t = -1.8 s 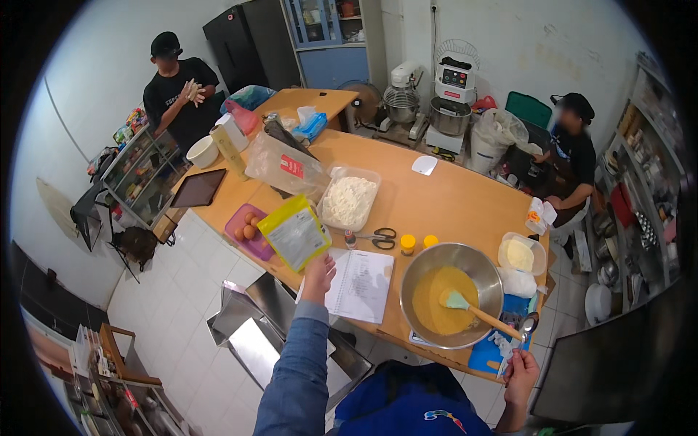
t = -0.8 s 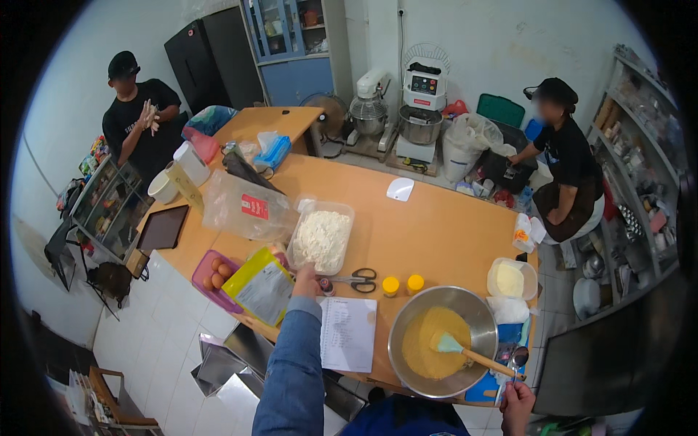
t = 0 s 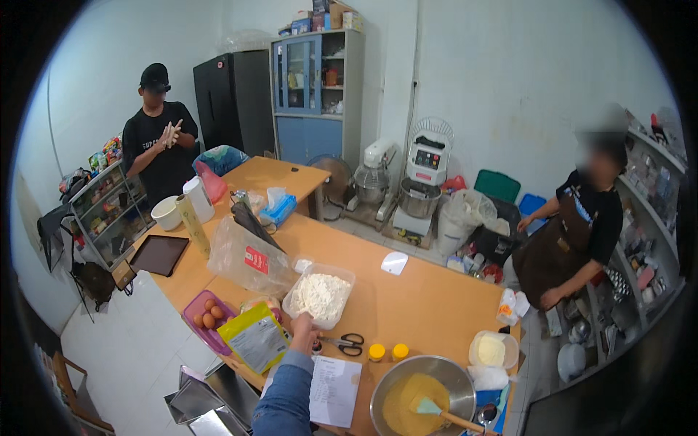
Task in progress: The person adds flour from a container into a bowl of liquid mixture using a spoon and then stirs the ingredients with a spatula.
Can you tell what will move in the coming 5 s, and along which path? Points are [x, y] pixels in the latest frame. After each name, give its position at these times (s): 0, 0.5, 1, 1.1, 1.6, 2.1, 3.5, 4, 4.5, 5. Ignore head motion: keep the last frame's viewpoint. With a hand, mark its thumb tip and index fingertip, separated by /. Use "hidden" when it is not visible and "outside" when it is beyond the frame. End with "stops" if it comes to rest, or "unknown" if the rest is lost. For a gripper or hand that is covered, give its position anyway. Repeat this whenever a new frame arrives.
clear plastic flour container: [320, 296] [350, 295] [377, 369] [386, 378] [413, 392] [422, 394] [394, 395] [382, 391] [353, 388] [352, 388]
metal spoon: [486, 423] [487, 417] [485, 398] [484, 393] [491, 389] [469, 397] [432, 409] [434, 404] [442, 404] [442, 412]
left hand: [311, 315]/[309, 311] [326, 329]/[328, 317] [350, 409]/[350, 385] [362, 417]/[356, 394] [388, 429]/[381, 405] [392, 431]/[387, 403] outside/[366, 405] [358, 432]/[354, 405] [334, 429]/[334, 402] [331, 431]/[328, 403]
right hand: outside [481, 429]/[476, 429] [491, 410]/[487, 400] [491, 408]/[487, 398] [500, 414]/[500, 404] [488, 411]/[487, 402] [442, 411]/[438, 408] [446, 406]/[442, 404] [460, 411]/[460, 405] [455, 422]/[454, 418]

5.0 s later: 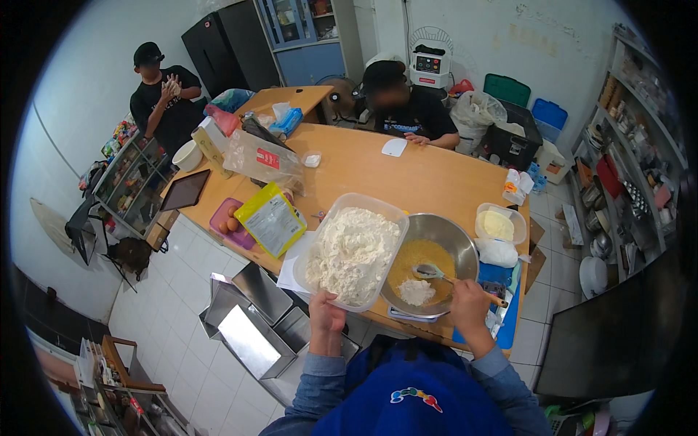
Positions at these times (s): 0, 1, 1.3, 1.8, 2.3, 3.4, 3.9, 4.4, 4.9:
clear plastic flour container: [353, 252] [383, 260] [385, 260] [360, 254] [345, 253] [369, 254] [372, 258] [382, 258] [367, 255]
metal spoon: [444, 277] [415, 270] [410, 265] [434, 239] [430, 258] [420, 229] [412, 250] [428, 249] [449, 236]
left hand: [332, 293]/[331, 268] [357, 304]/[355, 271] [357, 304]/[356, 272] [342, 298]/[340, 268] [326, 297]/[325, 271] [345, 301]/[344, 272] [350, 304]/[347, 270] [354, 304]/[354, 272] [346, 300]/[344, 270]
right hand: [458, 290]/[456, 284] [428, 271]/[427, 271] [433, 267]/[431, 266] [457, 245]/[454, 244] [445, 262]/[446, 262] [441, 242]/[438, 239] [429, 242]/[429, 238] [443, 233]/[437, 243] [477, 225]/[470, 231]

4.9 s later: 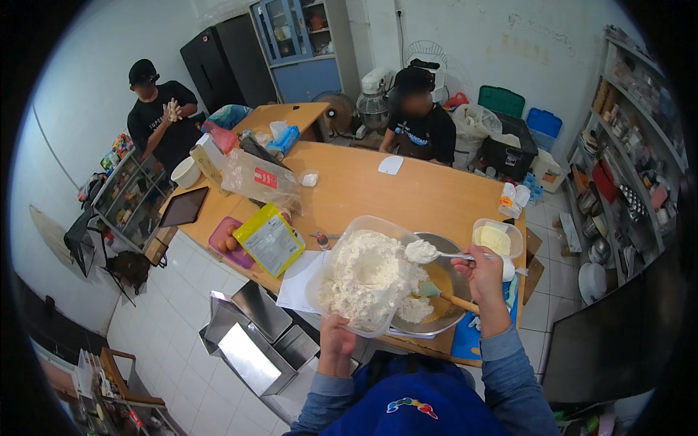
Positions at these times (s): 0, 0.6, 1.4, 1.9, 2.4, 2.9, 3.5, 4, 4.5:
clear plastic flour container: [365, 276] [355, 274] [373, 275] [354, 272] [344, 273] [364, 273] [374, 274] [349, 273] [363, 273]
metal spoon: [445, 255] [454, 257] [412, 278] [440, 269] [424, 280] [415, 275] [409, 277] [448, 257] [446, 258]
left hand: [345, 319]/[342, 290] [337, 320]/[332, 289] [349, 317]/[350, 289] [336, 316]/[333, 287] [329, 318]/[324, 289] [343, 320]/[341, 290] [351, 319]/[348, 288] [333, 317]/[329, 288] [343, 318]/[340, 289]
right hand: [472, 244]/[466, 250] [463, 264]/[463, 265] [429, 265]/[423, 271] [471, 262]/[466, 264] [435, 290]/[434, 289] [428, 269]/[424, 270] [432, 268]/[427, 273] [470, 253]/[465, 256] [456, 266]/[455, 266]

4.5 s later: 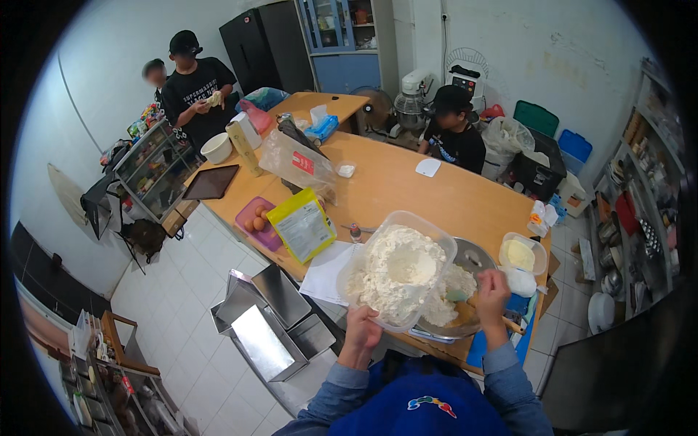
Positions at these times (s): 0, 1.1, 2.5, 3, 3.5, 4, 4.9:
clear plastic flour container: [398, 270] [432, 271] [426, 260] [428, 263] [429, 265] [396, 257] [416, 264]
metal spoon: [480, 266] [465, 280] [511, 286] [466, 286] [477, 279] [505, 281] [459, 281]
left hand: [373, 312]/[372, 283] [406, 306]/[405, 274] [402, 294]/[400, 265] unknown
right hand: [488, 274]/[487, 274] [494, 277]/[490, 280] [538, 292]/[531, 294] [483, 285]/[478, 287] [504, 277]/[499, 280] [525, 282]/[520, 284] [477, 283]/[473, 284]

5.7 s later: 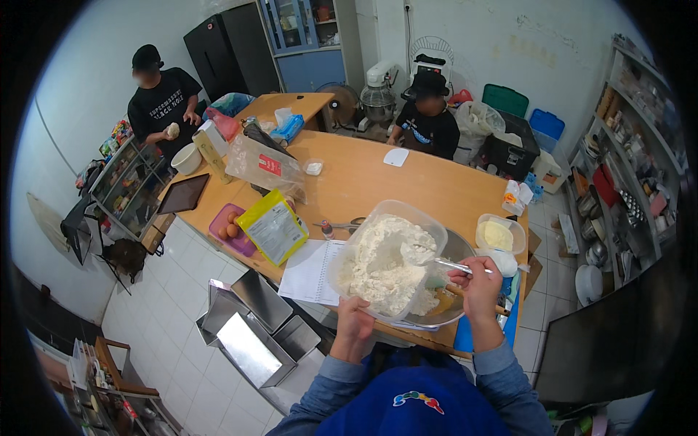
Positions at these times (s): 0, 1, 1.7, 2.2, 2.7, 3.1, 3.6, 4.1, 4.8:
clear plastic flour container: [388, 259] [376, 256] [387, 260] [365, 257] [366, 257] [377, 259] [392, 263] [362, 257] [352, 259]
metal spoon: [442, 262] [438, 248] [428, 263] [459, 269] [460, 297] [443, 259] [423, 275] [445, 257] [442, 253]
left hand: [365, 301]/[364, 272] [353, 303]/[349, 271] [361, 303]/[360, 272] [346, 298]/[346, 271] [345, 298]/[345, 270] [353, 302]/[353, 272] [365, 306]/[363, 273] [342, 301]/[340, 271] [333, 303]/[330, 274]
right hand: [472, 258]/[468, 261] [457, 257]/[453, 256] [456, 257]/[452, 260] [491, 266]/[487, 270] [469, 298]/[466, 301] [468, 264]/[462, 265] [447, 264]/[444, 268] [478, 255]/[473, 258] [455, 266]/[454, 264]

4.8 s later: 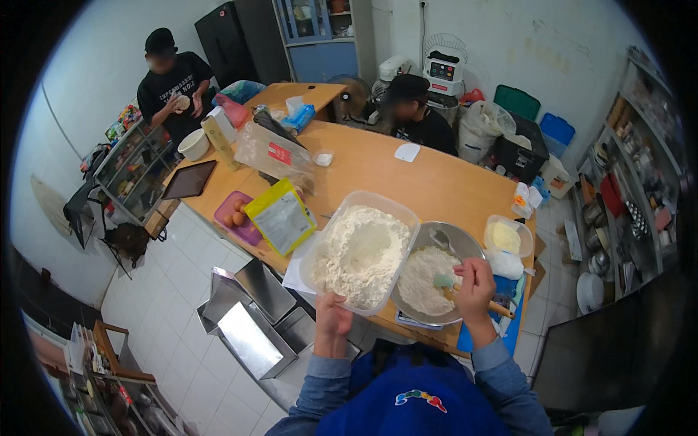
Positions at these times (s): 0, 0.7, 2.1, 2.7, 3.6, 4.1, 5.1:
clear plastic flour container: [361, 253] [400, 262] hidden [390, 258] [371, 256] [354, 254] hidden
metal spoon: [453, 252] [435, 275] [467, 257] [435, 269] [457, 253] [445, 262] [418, 275]
left hand: [340, 296]/[338, 267] [370, 306]/[368, 270] unknown
right hand: [465, 265]/[464, 264] [452, 270]/[448, 275] [474, 262]/[473, 263] [447, 266]/[445, 270] [487, 253]/[483, 256] [457, 262]/[455, 265] [435, 265]/[431, 270]

